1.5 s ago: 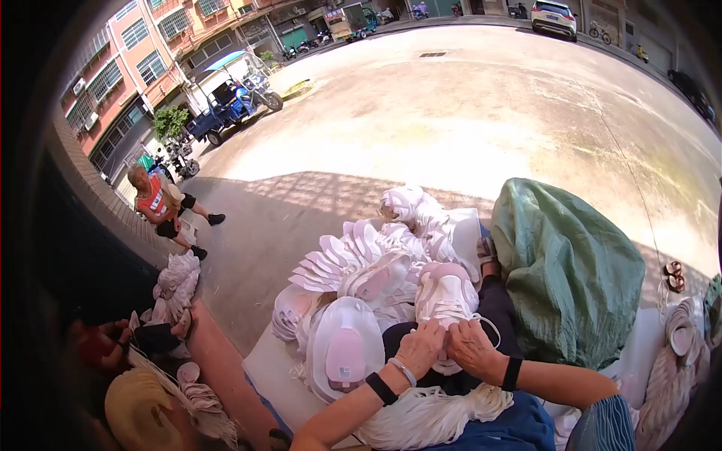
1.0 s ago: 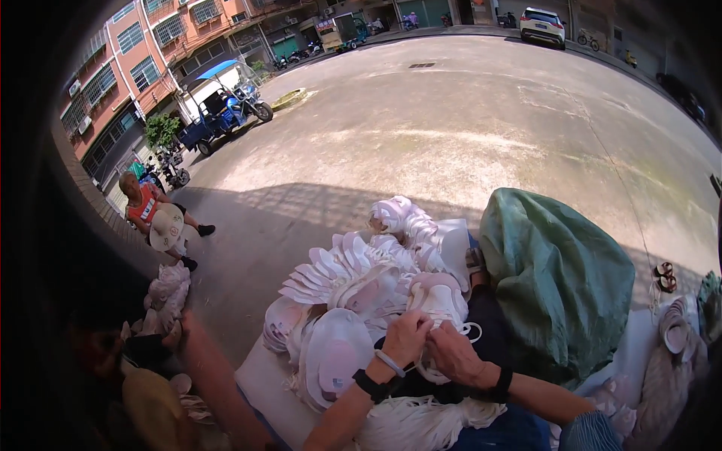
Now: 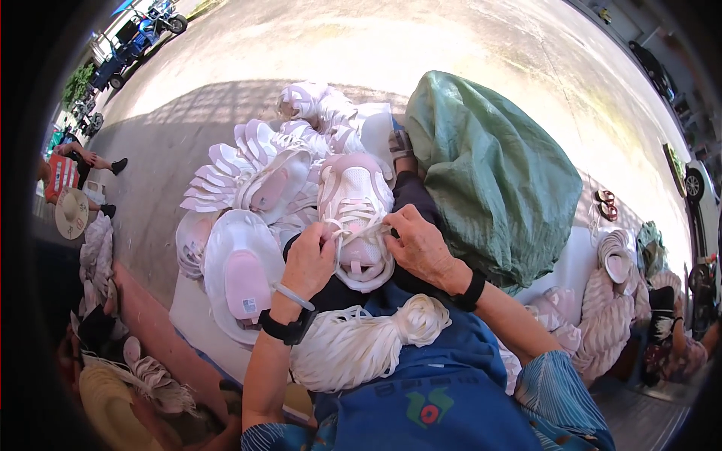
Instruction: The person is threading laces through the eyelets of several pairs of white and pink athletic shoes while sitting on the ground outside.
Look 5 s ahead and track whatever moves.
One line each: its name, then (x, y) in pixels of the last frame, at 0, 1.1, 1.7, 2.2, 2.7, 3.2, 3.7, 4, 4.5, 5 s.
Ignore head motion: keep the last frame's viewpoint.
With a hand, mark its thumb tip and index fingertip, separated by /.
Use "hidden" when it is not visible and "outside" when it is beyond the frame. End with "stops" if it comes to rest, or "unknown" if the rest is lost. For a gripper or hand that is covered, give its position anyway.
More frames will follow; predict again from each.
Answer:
white and pink shoe upper: (357, 220) (355, 218) (356, 214) (356, 218) (358, 220) (358, 222) (356, 223) (358, 221) (358, 220) (341, 225)
white shoelace: (359, 220) (356, 220) (360, 214) (342, 227) (359, 230) (359, 230) (359, 230) (359, 230) (359, 230) (327, 240)
left hand: (332, 238)/(325, 237) (345, 259)/(348, 248) (353, 233)/(347, 224) (329, 236)/(321, 237) (377, 297)/(376, 277) (384, 300)/(381, 273) (392, 304)/(392, 288) (390, 307)/(387, 293) (393, 307)/(384, 297) (390, 307)/(380, 281)
right hand: (390, 239)/(388, 225) (380, 227)/(385, 218) (374, 236)/(375, 234) (354, 228)/(352, 222) (565, 417)/(483, 433) (632, 443)/outside (394, 322)/(393, 288) (424, 344)/(421, 316) (384, 265)/(406, 258) (351, 277)/(367, 271)

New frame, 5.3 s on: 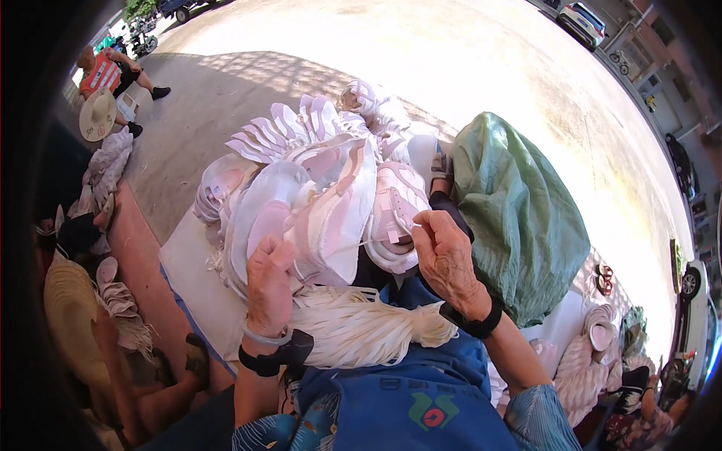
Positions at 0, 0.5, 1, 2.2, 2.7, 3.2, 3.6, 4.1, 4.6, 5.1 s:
white and pink shoe upper: (322, 214) (288, 225) stops
bundle of white laces: (367, 327) (367, 327) (367, 327) (367, 327) (367, 327) (375, 336) (419, 325) (438, 309) (431, 315) (430, 311)
left hand: (285, 245)/(296, 249) (255, 253)/(243, 236) (268, 259)/(261, 245) (397, 233)/(380, 198) (377, 275)/(385, 221) (417, 285)/(417, 259) (489, 416)/(594, 367) (484, 345)/(498, 297) (461, 346)/(494, 312) (470, 349)/(493, 308)
right hand: (419, 228)/(421, 221) (402, 238)/(410, 221) (402, 226)/(415, 214) (405, 267)/(423, 252) (408, 269)/(424, 255) (427, 343)/(424, 311) (501, 332)/(499, 306) (515, 318)/(508, 321) (501, 335)/(494, 332) (512, 320)/(506, 321)

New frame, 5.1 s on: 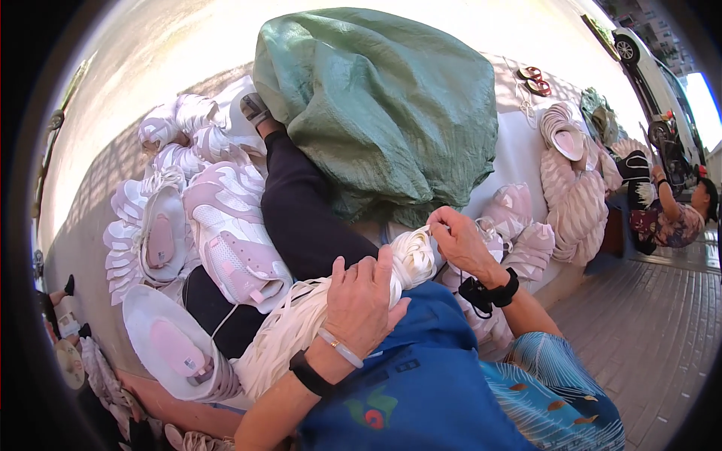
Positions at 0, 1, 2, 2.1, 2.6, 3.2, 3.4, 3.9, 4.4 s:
bundle of white laces: (316, 313) (328, 316) (333, 326) stops
white shoelace: (430, 229) (538, 176) (246, 290) (238, 292) (264, 302) (217, 305) (213, 314) (229, 297) (239, 285)
left hand: (399, 306)/(388, 250) (406, 290)/(393, 247) (309, 320)/(303, 257) (215, 328)/(223, 269) (158, 361)/(155, 349) (206, 322)/(203, 316) (236, 331)/(228, 328) (279, 320)/(269, 317) (251, 292)/(229, 276)
right hand: (435, 226)/(431, 229) (613, 126)/(617, 133) (270, 319)/(272, 316) (298, 313)/(300, 314) (385, 187)/(391, 190) (226, 335)/(247, 318) (217, 325)/(241, 326) (237, 302)/(248, 307) (221, 277)/(235, 279)

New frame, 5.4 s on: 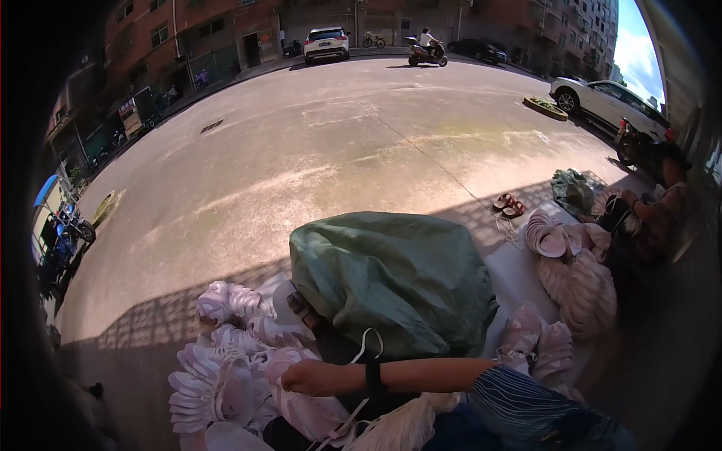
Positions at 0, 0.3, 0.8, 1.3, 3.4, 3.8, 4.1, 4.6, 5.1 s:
white and pink shoe upper: (302, 392) (307, 385) (306, 390) (303, 389) (294, 365) (291, 372) (302, 379) (299, 387) (295, 384)
white shoelace: (359, 406) (339, 414) (341, 422) (340, 422) (367, 344) (365, 349) (354, 355) (345, 364) (297, 391)
left hand: outside (274, 437)/(275, 430) (295, 403)/(290, 402) (297, 396)/(291, 394) (289, 396)/(285, 392) (289, 402)/(285, 397) (295, 397)/(291, 393) (291, 396)/(287, 392) (278, 408)/(275, 407)
right hand: (293, 389)/(289, 387) (319, 375)/(317, 375) (311, 389)/(310, 386) (309, 390)/(310, 387) (290, 392)/(290, 389) (294, 404)/(289, 397) (310, 388)/(307, 384) (305, 390)/(303, 383) (304, 380)/(300, 375)

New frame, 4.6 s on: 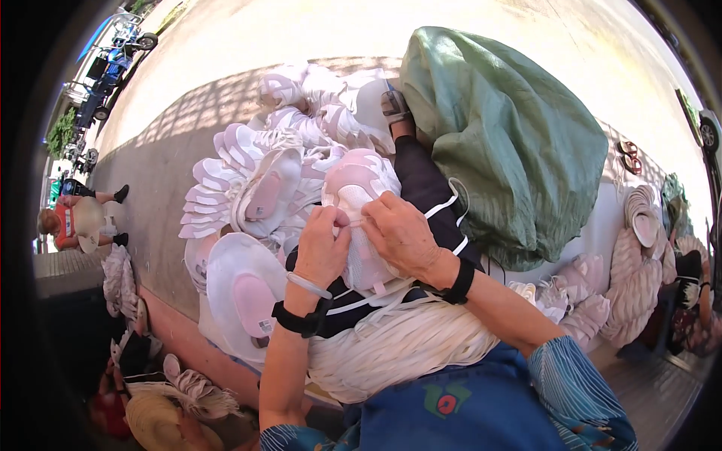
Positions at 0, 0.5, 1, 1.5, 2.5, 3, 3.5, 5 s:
white and pink shoe upper: (362, 220) (366, 218) (358, 221) (358, 221) (358, 221) (366, 236) (371, 232) (367, 223)
white shoelace: (434, 211) (358, 225) (384, 210) (376, 219) (339, 247) (311, 239) (324, 227) (345, 340)
left hand: (343, 226)/(340, 220) (320, 239)/(317, 237) (308, 245)/(311, 234) (321, 266)/(330, 264) (159, 353)/(162, 343) unknown
right hand: (368, 225)/(369, 215) (377, 214)/(374, 204) (335, 288)/(333, 281) (332, 263)/(329, 261) (418, 178)/(405, 179) (385, 226)/(386, 218) (389, 221)/(387, 213) (707, 149)/(703, 135)

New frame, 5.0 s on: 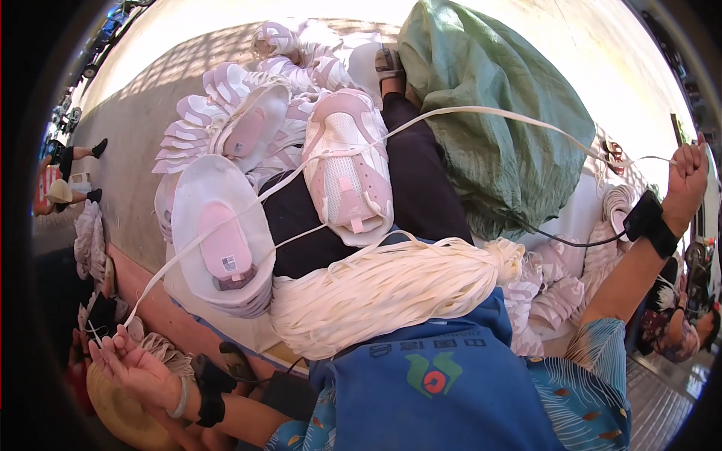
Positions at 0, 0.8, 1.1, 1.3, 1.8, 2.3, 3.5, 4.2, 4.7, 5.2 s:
left hand: (104, 340)/(98, 327) (313, 164)/(307, 163) (317, 168)/(310, 169) (320, 164)/(315, 166) (321, 162)/(319, 158) (319, 168)/(322, 163) (327, 159)/(316, 166) (327, 161)/(312, 173) (297, 176)/(296, 167) (308, 176)/(305, 174)
right hand: (692, 136)/(689, 125) (370, 160)/(375, 159) (365, 173)/(372, 169) (362, 170)/(369, 164) (351, 161)/(353, 154) (368, 177)/(368, 167) (355, 167)/(353, 156) (366, 180)/(360, 167) (377, 165)/(374, 160) (374, 154)/(377, 152)

